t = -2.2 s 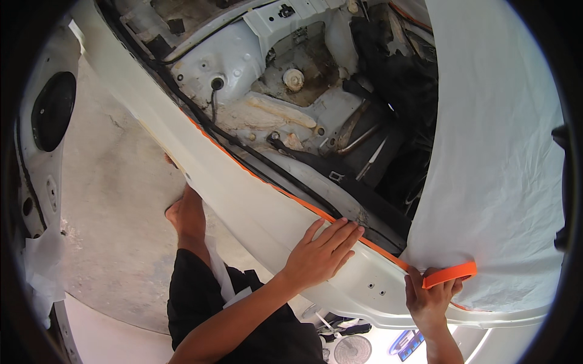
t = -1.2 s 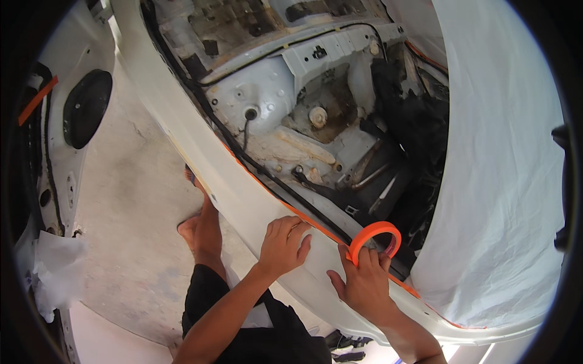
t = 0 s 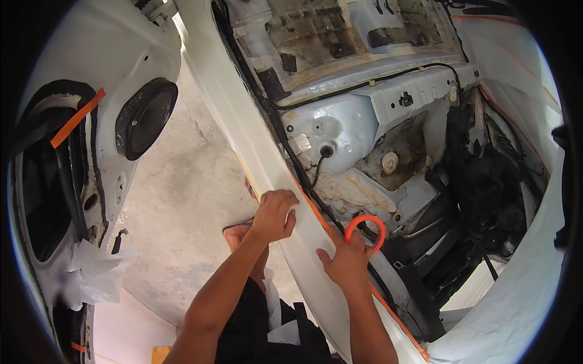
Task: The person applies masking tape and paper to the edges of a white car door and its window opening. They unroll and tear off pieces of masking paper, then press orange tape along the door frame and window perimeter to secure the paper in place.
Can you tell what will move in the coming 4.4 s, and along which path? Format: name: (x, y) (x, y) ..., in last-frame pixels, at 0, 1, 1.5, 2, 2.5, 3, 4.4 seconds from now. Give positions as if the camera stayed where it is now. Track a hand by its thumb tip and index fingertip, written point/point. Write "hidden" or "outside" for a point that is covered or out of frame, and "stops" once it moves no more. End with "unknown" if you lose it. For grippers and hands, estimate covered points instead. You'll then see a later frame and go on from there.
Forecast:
orange masking tape roll: (365, 235) (359, 231) (294, 311) (311, 335) (380, 339) (448, 358) (421, 345)
small white masking paper sheet: (276, 314) (276, 314) (275, 273) (298, 336) outside hidden hidden
left hand: (293, 214)/(302, 195) (281, 186)/(298, 174) (272, 262)/(269, 248) (263, 309)/(261, 299) outside unknown
right hand: (320, 254)/(336, 228) (313, 246)/(333, 227) (271, 327)/(275, 326) (266, 350)/(291, 320) (348, 359)/(356, 334) outside/(445, 348) (396, 355)/(405, 342)

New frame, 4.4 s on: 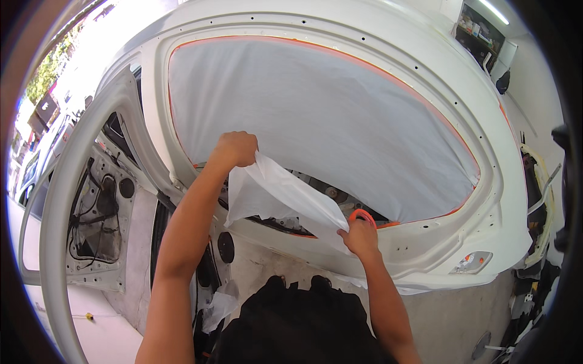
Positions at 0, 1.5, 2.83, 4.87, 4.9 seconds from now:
orange masking tape roll: (362, 221) (410, 225) (412, 212) (358, 233) (355, 232)
small white masking paper sheet: (278, 194) (333, 202) (351, 223) (304, 174) (300, 174)
left hand: (247, 163)/(255, 154) (299, 160)/(303, 153) (343, 269)/(340, 275) (297, 238)/(263, 261) (300, 237)/(267, 254)
right hand: (341, 233)/(347, 228) (375, 245)/(391, 222) (412, 201)/(401, 192) (349, 225)/(357, 214) (347, 225)/(354, 214)

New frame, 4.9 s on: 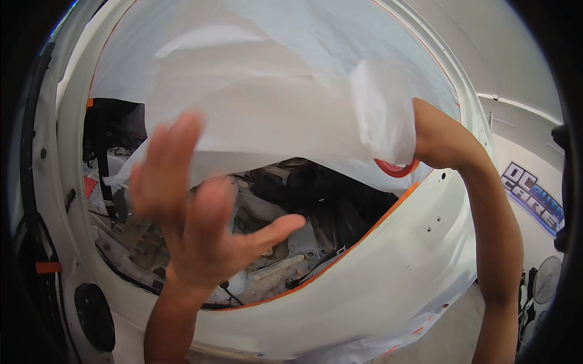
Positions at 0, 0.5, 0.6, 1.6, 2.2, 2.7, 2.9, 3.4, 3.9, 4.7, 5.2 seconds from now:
orange masking tape roll: (396, 164) (371, 159) (368, 154) (363, 97) (395, 122) (359, 127) (371, 136) (410, 154) (418, 148) (417, 160) (414, 168)
small white masking paper sheet: (264, 109) (286, 150) (282, 180) (265, 197) (287, 209) (236, 199) (256, 213) (271, 238) (312, 229) (308, 238) (304, 243)
left hand: (277, 226)/(202, 200) (332, 164)/(299, 80) (318, 157)/(276, 78) (344, 183)/(333, 168) (233, 227)/(238, 215) (192, 268)/(192, 261) (206, 280)/(211, 272) (228, 285)/(241, 277) (235, 292)/(254, 284) (227, 300)/(242, 289) (236, 301)/(248, 291)
right hand: (384, 143)/(381, 133) (370, 152)/(348, 151) (372, 159)/(349, 157) (367, 151)/(369, 148) (394, 164)/(381, 162) (363, 152)/(358, 154) (376, 165)/(368, 167) (412, 171)/(402, 170) (417, 168)/(410, 164) (417, 182)/(405, 180) (414, 189)/(405, 184)

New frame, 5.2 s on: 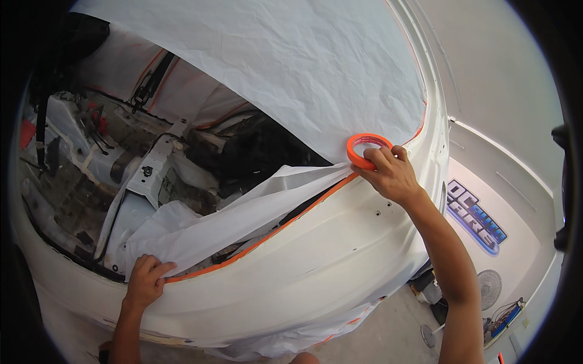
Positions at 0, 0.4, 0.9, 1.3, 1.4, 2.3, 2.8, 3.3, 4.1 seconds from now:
orange masking tape roll: (370, 151) (370, 154) (364, 147) (366, 156) (365, 156) (363, 154) (361, 151) (376, 144) (376, 236)
small white masking paper sheet: (237, 214) (238, 216) (237, 208) (234, 216) (235, 217) (231, 221) (228, 224) (230, 222) (220, 228)
left hand: (157, 278)/(170, 267) (155, 272)/(171, 259) (156, 282)/(171, 269) (150, 269)/(167, 260) (151, 270)/(169, 262) (158, 273)/(176, 260) (161, 276)/(179, 263) (163, 277)/(181, 265) (170, 278)/(184, 272)
right hand: (367, 173)/(357, 166) (367, 175)/(358, 169) (364, 162)/(362, 160) (365, 175)/(360, 172) (363, 176)/(359, 171) (361, 174)/(357, 170) (362, 173)/(361, 174) (387, 158)/(370, 156) (356, 217)/(333, 190)

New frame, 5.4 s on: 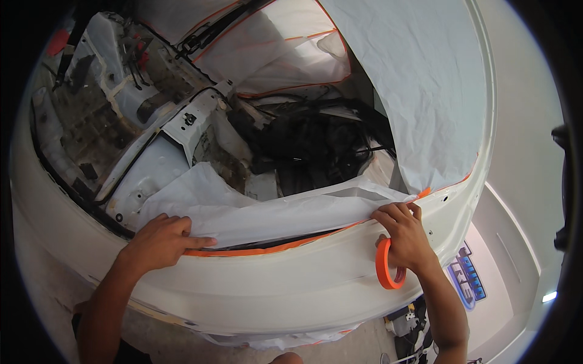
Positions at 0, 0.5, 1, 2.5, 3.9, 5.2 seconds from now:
orange masking tape roll: (391, 264) (402, 254) (379, 268) (349, 282) (330, 295) (316, 295)
small white masking paper sheet: (264, 214) (264, 213) (259, 213) (259, 216) (252, 216) (246, 218)
right hand: (386, 240)/(376, 218) (399, 234)/(386, 206) (375, 247)/(358, 222) (348, 258)/(331, 229) (331, 269)/(313, 240) (316, 275)/(298, 248)

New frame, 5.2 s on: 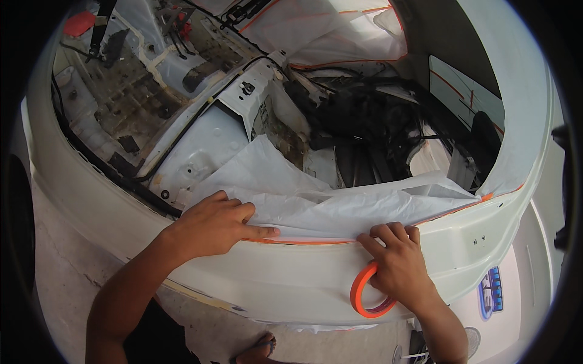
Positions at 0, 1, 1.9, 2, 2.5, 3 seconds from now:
orange masking tape roll: (374, 289) (354, 295) (324, 301) (324, 300) (322, 300) (311, 294)
small white masking paper sheet: (314, 202) (308, 203) (301, 202) (300, 201) (304, 202) (299, 201)
left hand: (245, 228)/(273, 237) (242, 226)/(275, 235) (207, 220)/(217, 216) (204, 216)/(212, 212) (197, 221)/(206, 222) (195, 222)/(207, 226)
right hand: (377, 268)/(365, 239) (358, 270)/(335, 239) (331, 276)/(308, 241) (330, 276)/(307, 241) (327, 276)/(302, 242) (316, 272)/(296, 240)

